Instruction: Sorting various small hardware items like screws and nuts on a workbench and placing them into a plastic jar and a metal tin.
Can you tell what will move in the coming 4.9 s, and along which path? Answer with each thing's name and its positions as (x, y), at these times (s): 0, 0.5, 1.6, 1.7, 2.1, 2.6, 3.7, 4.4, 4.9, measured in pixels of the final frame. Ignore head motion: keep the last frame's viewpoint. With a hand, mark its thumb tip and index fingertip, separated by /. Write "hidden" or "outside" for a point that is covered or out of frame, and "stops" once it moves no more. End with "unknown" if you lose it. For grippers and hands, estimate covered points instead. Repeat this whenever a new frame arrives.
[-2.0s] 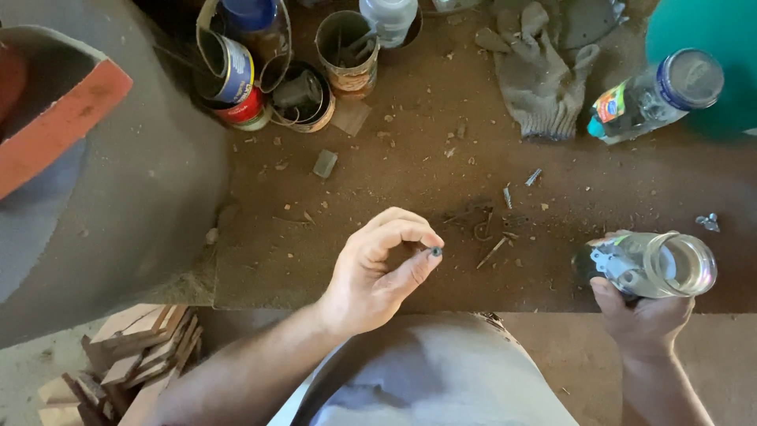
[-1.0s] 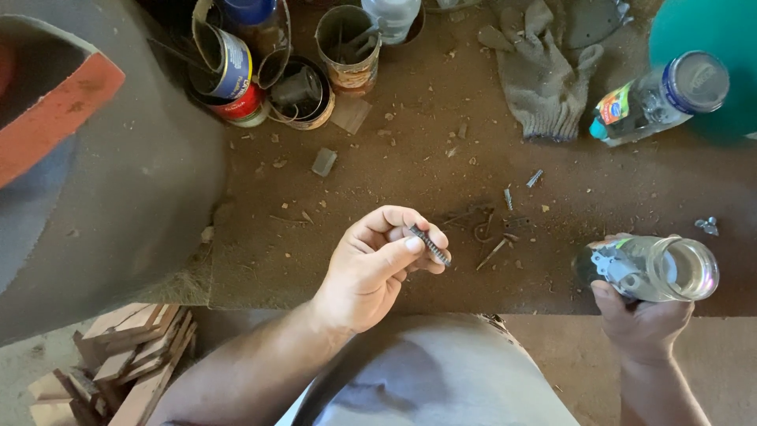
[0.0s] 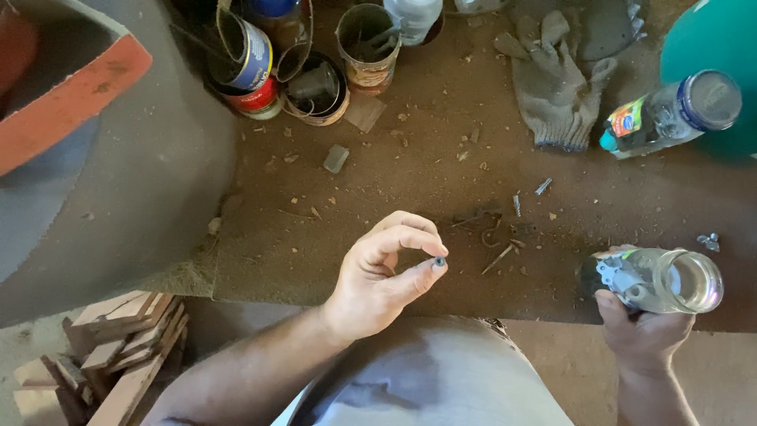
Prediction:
open clear jar of hardware: (654, 282) (655, 281) (658, 280) (658, 278) (656, 280) (649, 288) (642, 293) stops
ribbed gray wall plug: (439, 262) (440, 253) (447, 261) (448, 258) (451, 249) (449, 245) (428, 248) (410, 246) (417, 252)
left hand: (442, 264)/(441, 258) (441, 259)/(435, 257) (439, 260)/(439, 254) (439, 257)/(440, 249) (441, 250)/(444, 244) (440, 248)/(440, 243) (417, 246)/(415, 242) (400, 250)/(397, 239) (403, 252)/(404, 244)
right hand: (602, 287)/(641, 259) (599, 288)/(649, 255) (598, 285)/(623, 261) (600, 284)/(623, 263) (598, 290)/(616, 266) (596, 298)/(626, 263) (587, 313)/(653, 260) (589, 305)/(620, 280) (587, 311)/(649, 262)

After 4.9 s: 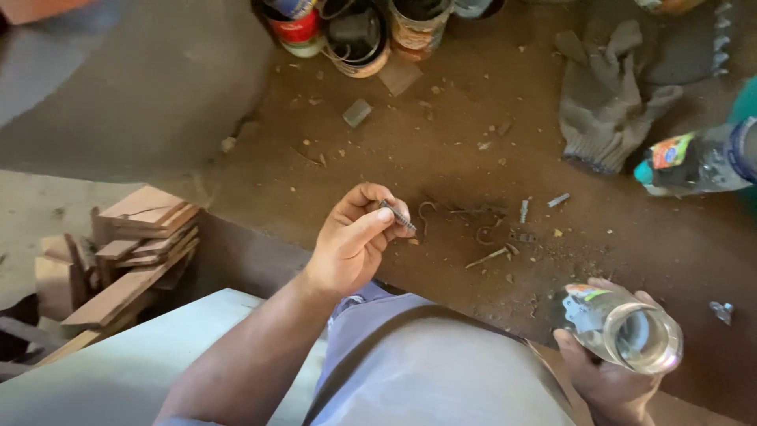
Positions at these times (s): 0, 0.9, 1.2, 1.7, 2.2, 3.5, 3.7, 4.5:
open clear jar of hardware: (622, 329) (602, 336) (610, 335) (614, 339) (611, 342) (606, 333) stops
ribbed gray wall plug: (399, 215) (553, 304) (548, 292) hidden hidden (605, 338) (603, 332) hidden
left hand: (386, 212)/(389, 204) (540, 307)/(532, 293) (532, 291)/(531, 279) (617, 368)/(620, 351) (642, 381)/(634, 379) (612, 354)/(616, 340) (603, 348)/(613, 334) (463, 251)/(478, 226)
right hand: (557, 331)/(637, 300) (544, 332)/(614, 296) (548, 335)/(640, 302) (573, 352)/(647, 307) (593, 333)/(642, 313) (562, 335)/(642, 303) (564, 328)/(638, 301) (549, 334)/(635, 297)

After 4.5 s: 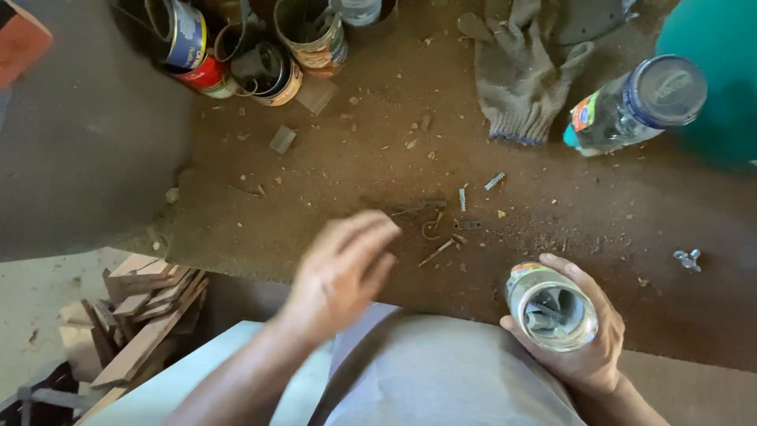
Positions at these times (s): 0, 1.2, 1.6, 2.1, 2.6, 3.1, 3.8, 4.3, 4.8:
open clear jar of hardware: (551, 308) (552, 305) (553, 304) (551, 302) (548, 301) (560, 290) (555, 298) stops
rusty screw hook: hidden hidden hidden (490, 210) (552, 207) (614, 345) hidden hidden hidden
handful of screws, hooks and wall plugs: (450, 222) (450, 222) (450, 222) (450, 222) (450, 222) (450, 222) (450, 222) (475, 213) (443, 239)
left hand: (388, 256)/(395, 229) (374, 217)/(383, 229) (359, 214)/(377, 226) (470, 207)/(479, 204) (580, 237)/(578, 233) (636, 351)/(646, 337) (452, 254)/(449, 233) (497, 236)/(505, 198) (464, 256)/(474, 232)
right hand: (500, 318)/(568, 267) (500, 317)/(568, 267) (501, 315)/(574, 267) (501, 311)/(569, 265) (503, 313)/(568, 266) (529, 305)/(584, 268) (516, 314)/(558, 267) (512, 307)/(557, 267) (509, 308)/(566, 266)

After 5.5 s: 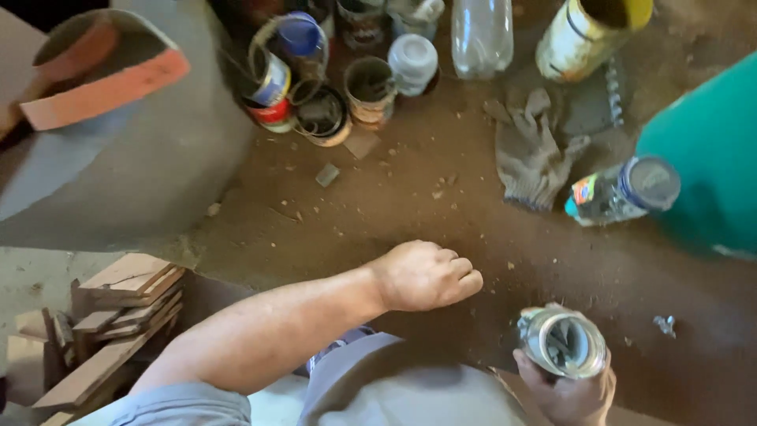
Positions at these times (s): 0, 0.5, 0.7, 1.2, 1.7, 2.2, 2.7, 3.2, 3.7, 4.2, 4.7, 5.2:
open clear jar of hardware: (562, 342) (556, 326) (531, 318) (515, 325) (529, 296) (537, 312) (535, 307) (537, 314) (547, 318) (510, 337) (521, 317) (517, 318)
handful of screws, hooks and wall plugs: (455, 282) (386, 215) (383, 217) (529, 256) hidden hidden hidden hidden hidden hidden hidden hidden
small rusty metal piece: hidden (417, 243) (417, 243) (417, 243) (417, 243) (417, 243) (417, 243) (444, 246) (481, 249) hidden hidden hidden
left hand: (459, 274)/(453, 283) (391, 175)/(392, 176) (384, 187)/(399, 190) (565, 251)/(562, 275) (613, 330)/(613, 323) (401, 211)/(406, 203) (373, 242)/(377, 251) (414, 252)/(417, 259) (471, 254)/(475, 250) (533, 345)/(540, 331) (439, 264)/(438, 271) (450, 236)/(454, 247)
right hand: (521, 352)/(557, 314) (517, 342)/(575, 306) (495, 342)/(545, 302) (478, 333)/(505, 305) (513, 321)/(545, 287) (503, 324)/(541, 284) (500, 320)/(546, 283) (500, 325)/(558, 291) (507, 334)/(524, 294) (486, 350)/(524, 299) (488, 334)/(538, 288) (483, 334)/(530, 288)

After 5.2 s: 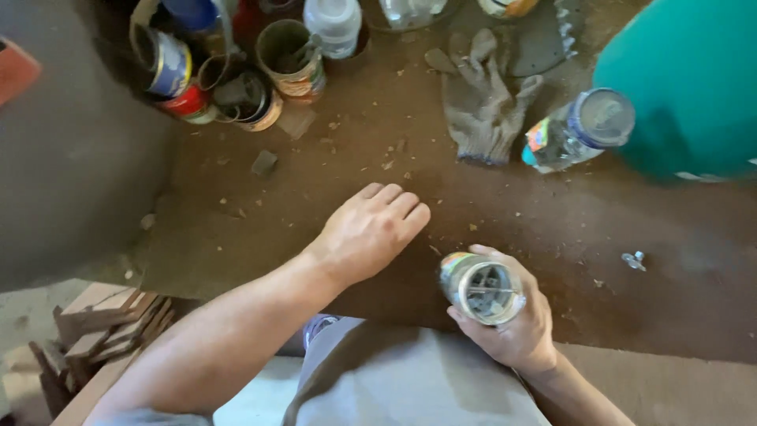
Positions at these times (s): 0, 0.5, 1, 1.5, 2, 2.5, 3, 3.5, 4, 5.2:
open clear jar of hardware: (481, 288) (492, 307) (468, 314) (445, 290) (399, 233) (362, 127) (337, 94) stops
open tin can with orange and green label: (291, 60) (291, 60) (291, 60) (291, 60) (291, 60) (291, 60) (291, 60) (291, 60) (291, 60) (319, 103)
long rusty nail: (418, 221) (422, 240) hidden hidden hidden hidden hidden hidden hidden hidden
left hand: (401, 213)/(406, 225) (426, 246)/(427, 244) (464, 356)/(477, 327) (351, 334)/(357, 298) (259, 286)/(260, 264) (261, 286)/(263, 270) (255, 284)/(263, 278) (263, 279)/(273, 271) (262, 277)/(269, 269) (248, 285)/(243, 277)
right hand: (451, 309)/(491, 255) (452, 329)/(466, 268) (450, 308)/(462, 265) (442, 305)/(463, 256) (419, 253)/(447, 233) (398, 170)/(432, 134) (431, 256)/(442, 235) (429, 259)/(429, 249) (425, 244)/(434, 228) (301, 119)/(307, 111)

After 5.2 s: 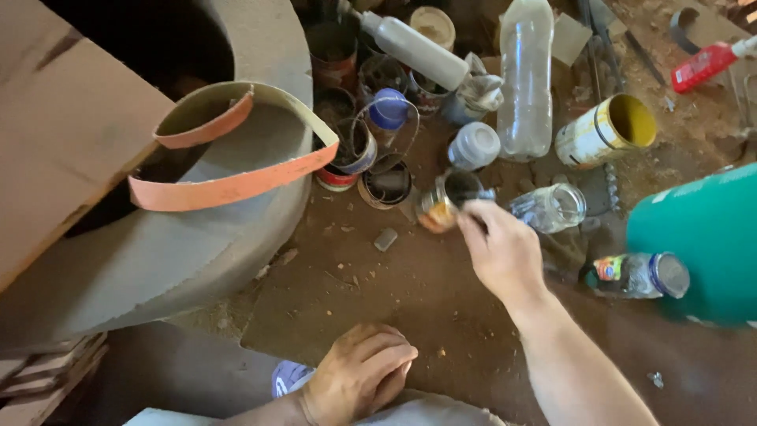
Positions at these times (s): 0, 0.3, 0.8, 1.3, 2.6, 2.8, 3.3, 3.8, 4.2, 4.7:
open tin can with orange and green label: (450, 200) (490, 333) (492, 350) (531, 366) (531, 365) (523, 365) stops
threaded metal rod: hidden (510, 335) (520, 354) hidden (530, 371) (522, 371) (508, 368) (474, 337) (476, 302) (476, 302)
long hex-head bolt: hidden (518, 327) (518, 344) (544, 367) (510, 347) (497, 352) (487, 351) (493, 350) (505, 346) (496, 350)
left hand: (407, 362)/(413, 356) (412, 359)/(420, 352) (432, 363)/(436, 357) (428, 361)/(433, 357) (513, 379)/(518, 374) (497, 379)/(501, 377) (480, 376)/(488, 382) (457, 356)/(458, 354) (492, 371)/(496, 342) (473, 353)/(476, 352)
right hand: (464, 220)/(464, 213) (504, 363)/(511, 359) (474, 372)/(510, 327) (507, 367)/(559, 353) (507, 365)/(557, 354) (500, 369)/(552, 355) (494, 366)/(544, 355) (503, 366)/(550, 351) stops

